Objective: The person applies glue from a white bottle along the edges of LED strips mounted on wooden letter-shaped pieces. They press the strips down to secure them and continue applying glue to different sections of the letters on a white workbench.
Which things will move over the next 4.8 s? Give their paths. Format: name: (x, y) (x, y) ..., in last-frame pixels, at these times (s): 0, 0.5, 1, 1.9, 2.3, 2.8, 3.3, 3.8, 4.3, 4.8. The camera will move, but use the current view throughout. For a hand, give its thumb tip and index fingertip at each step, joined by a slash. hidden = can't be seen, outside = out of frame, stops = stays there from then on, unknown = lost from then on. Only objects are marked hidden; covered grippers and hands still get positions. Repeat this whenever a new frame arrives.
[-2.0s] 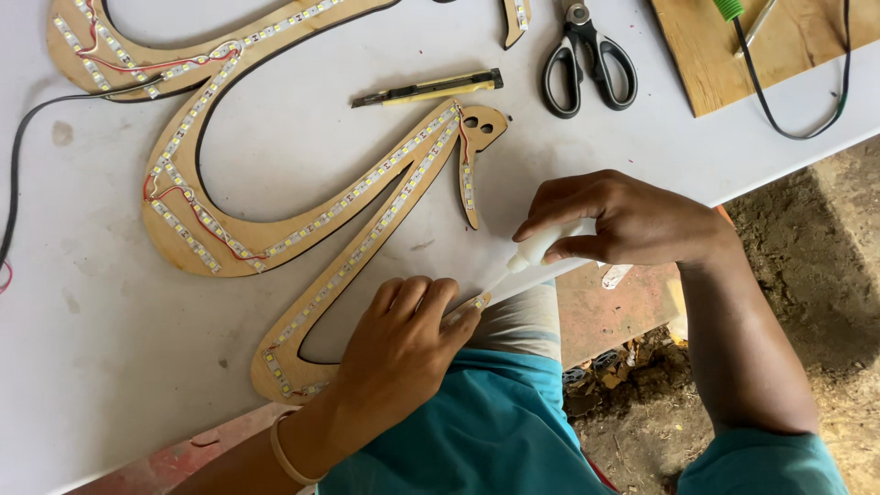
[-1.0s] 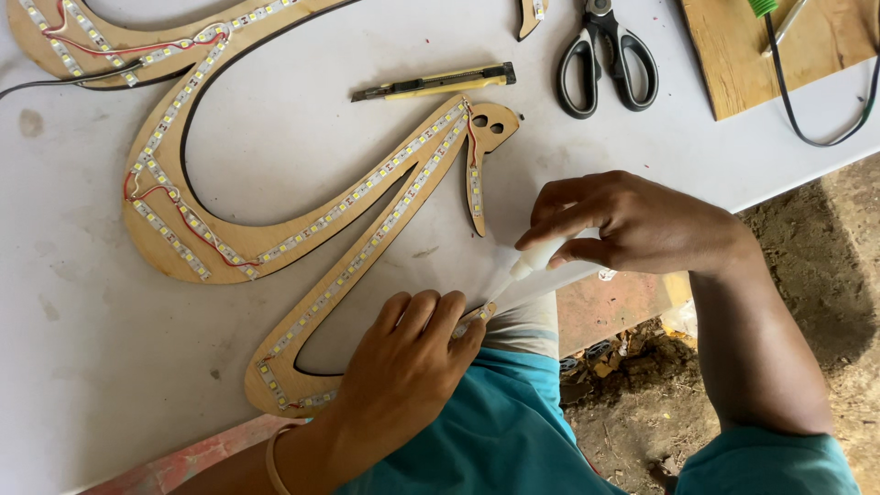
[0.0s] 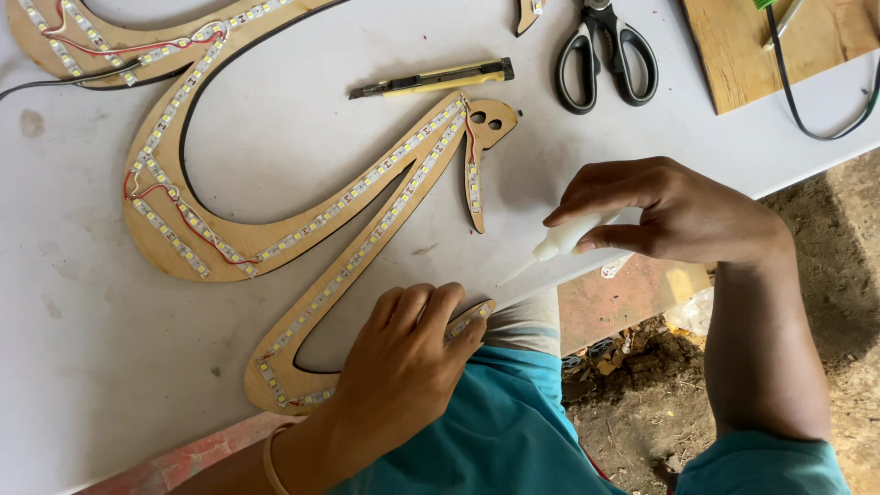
white glue bottle: (573, 231) (575, 233) (561, 214) (551, 148) (552, 147) (549, 136) (548, 133) (562, 121) stops
left hand: (454, 331)/(477, 319) (469, 334)/(483, 313) (466, 339)/(481, 311) (364, 232)/(390, 217) (363, 239)/(392, 220) (363, 243)/(387, 227) (365, 244)/(386, 228) (370, 248)/(387, 227) (372, 253)/(386, 230) (369, 256)/(383, 232)
right hand: (580, 245)/(544, 226) (579, 247)/(548, 229) (567, 232)/(540, 203) (535, 162)/(537, 132) (531, 158)/(535, 132) (529, 146)/(533, 120) (523, 143)/(530, 117) (542, 133)/(549, 103) stops

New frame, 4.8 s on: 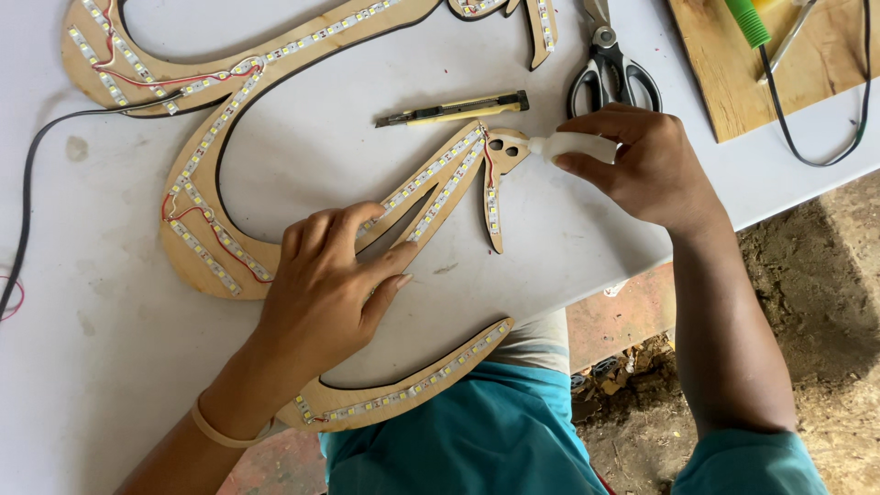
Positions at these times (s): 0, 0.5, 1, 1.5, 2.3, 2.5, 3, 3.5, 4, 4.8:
white glue bottle: (575, 147) (522, 203) (375, 328) (373, 335) (368, 337) (364, 338) (370, 349) (362, 370) (357, 376) (357, 347)
left hand: (398, 274)/(411, 251) (336, 313)/(331, 264) (277, 379)/(203, 291) (275, 377)/(195, 294) (275, 373)/(207, 289) (277, 373)/(209, 290) (271, 378)/(193, 294) (275, 376)/(199, 291) stops
right hand: (558, 159)/(560, 134) (520, 223)/(504, 185) (383, 341)/(354, 321) (379, 345)/(353, 327) (370, 341)/(345, 327) (369, 341)/(342, 330) (375, 352)/(348, 342) (365, 374)/(340, 363) (359, 376)/(338, 370) (362, 350)/(337, 340)

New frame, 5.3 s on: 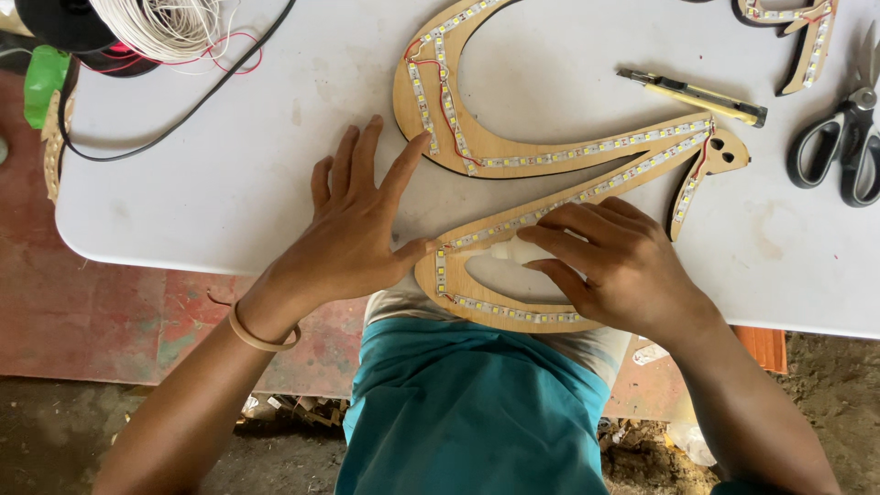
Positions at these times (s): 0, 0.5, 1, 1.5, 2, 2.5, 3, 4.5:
white glue bottle: (531, 249) (538, 252) (546, 271) (545, 275) (589, 177) (575, 175) (573, 175) (531, 159)
left hand: (430, 244)/(426, 138) (431, 243)/(424, 138) (431, 242)/(427, 139) (431, 243)/(424, 137) (445, 222)/(455, 157) (452, 201)/(469, 168) (451, 187)/(468, 172) (391, 173)/(429, 145)
right hand: (528, 258)/(522, 234) (534, 258)/(526, 236) (547, 274)/(532, 255) (549, 277)/(533, 259) (579, 192)/(583, 160) (559, 182)/(560, 158) (563, 182)/(562, 154) (521, 163)/(518, 140)

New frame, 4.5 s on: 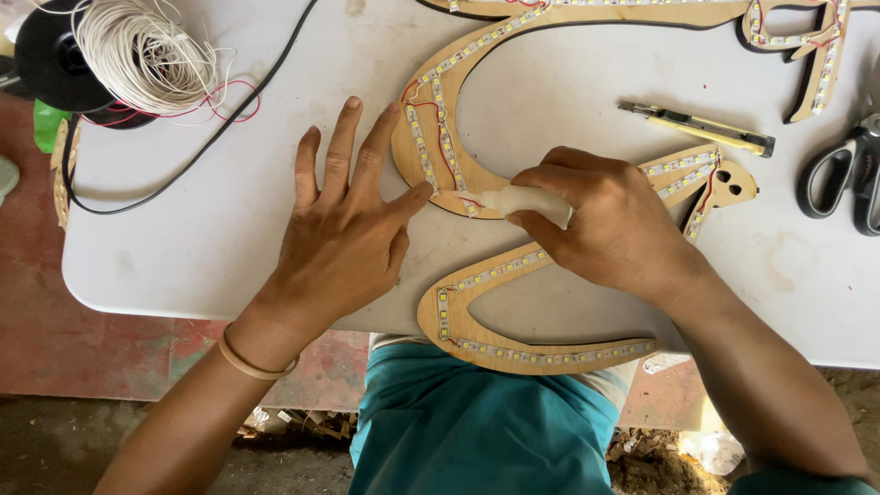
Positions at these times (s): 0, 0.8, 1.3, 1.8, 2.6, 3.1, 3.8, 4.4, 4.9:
white glue bottle: (528, 205) (538, 158) (513, 154) (511, 157) (548, 172) (550, 178) (582, 183) (590, 185) (585, 180)
left hand: (387, 222)/(424, 194) (393, 221)/(420, 192) (395, 211)/(419, 191) (392, 215)/(417, 189) (400, 202)/(422, 189) (406, 198)/(423, 186) (394, 206)/(431, 192) (391, 200)/(430, 189) (382, 201)/(431, 187)
right hand: (518, 209)/(514, 185) (520, 167)/(526, 143) (500, 161)/(500, 142) (501, 167)/(501, 147) (530, 180)/(535, 158) (539, 186)/(539, 166) (564, 189)/(563, 176) (575, 193)/(571, 179) (569, 185)/(568, 170)

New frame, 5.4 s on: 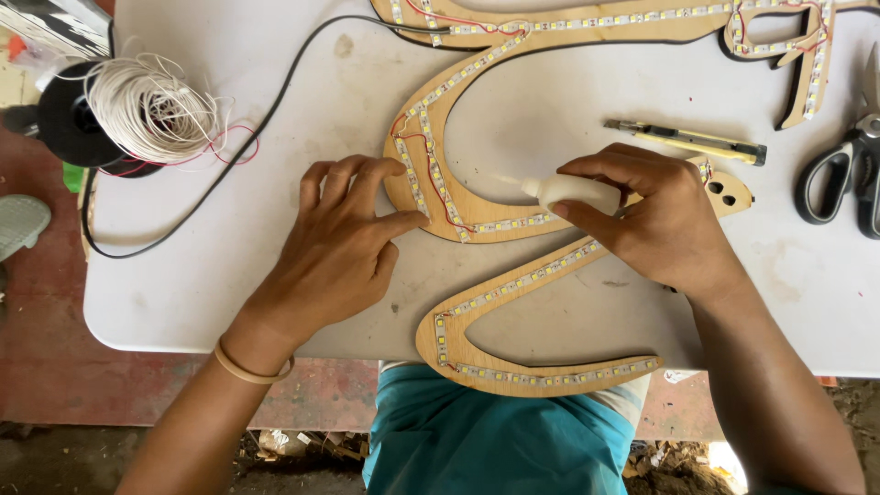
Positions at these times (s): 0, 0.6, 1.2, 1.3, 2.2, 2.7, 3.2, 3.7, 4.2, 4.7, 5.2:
white glue bottle: (575, 194) (593, 178) (488, 90) (503, 96) (571, 120) (585, 110) (603, 101) (599, 112) stops
left hand: (376, 236)/(422, 220) (375, 244)/(417, 219) (384, 238)/(424, 233) (377, 236)/(429, 230) (391, 240)/(420, 232) (460, 163)/(466, 150) outside/(346, 6) (460, 187)/(466, 181) (394, 223)/(463, 233) (454, 231)/(455, 252) (447, 236)/(466, 249)
right hand: (557, 203)/(560, 183) (590, 195)/(585, 156) (482, 111)/(487, 67) (497, 118)/(495, 78) (566, 141)/(572, 99) (575, 130)/(582, 84) (594, 116)/(607, 78) (592, 123)/(595, 82) (595, 124)/(599, 82) (591, 127)/(595, 84) (590, 129)/(593, 87)

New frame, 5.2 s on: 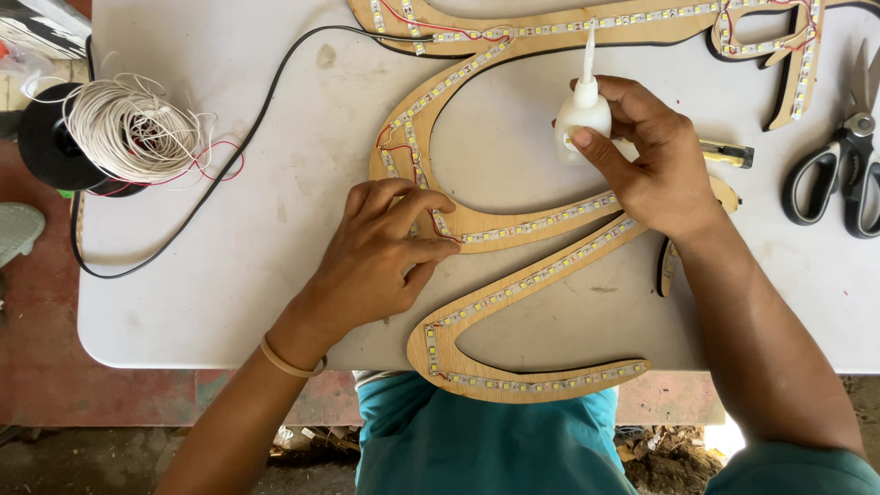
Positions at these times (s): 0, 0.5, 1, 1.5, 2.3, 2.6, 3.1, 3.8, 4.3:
white glue bottle: (582, 121) (579, 124) (574, 128) (560, 164) (551, 195) (566, 171) (589, 134) (642, 95) (634, 70)
left hand: (435, 243)/(455, 256) (438, 242)/(456, 257) (436, 242)/(451, 253) (433, 250)/(459, 257) (453, 240)/(441, 249) (447, 231)/(450, 217) (397, 150)/(377, 44) (393, 144)/(404, 55) (495, 87)/(491, 55)
right hand: (576, 134)/(578, 91) (573, 138)/(574, 95) (567, 141)/(569, 98) (558, 176)/(546, 133) (546, 209)/(527, 166) (566, 182)/(545, 139) (582, 147)/(578, 104) (633, 102)/(639, 59) (620, 81)/(631, 36)

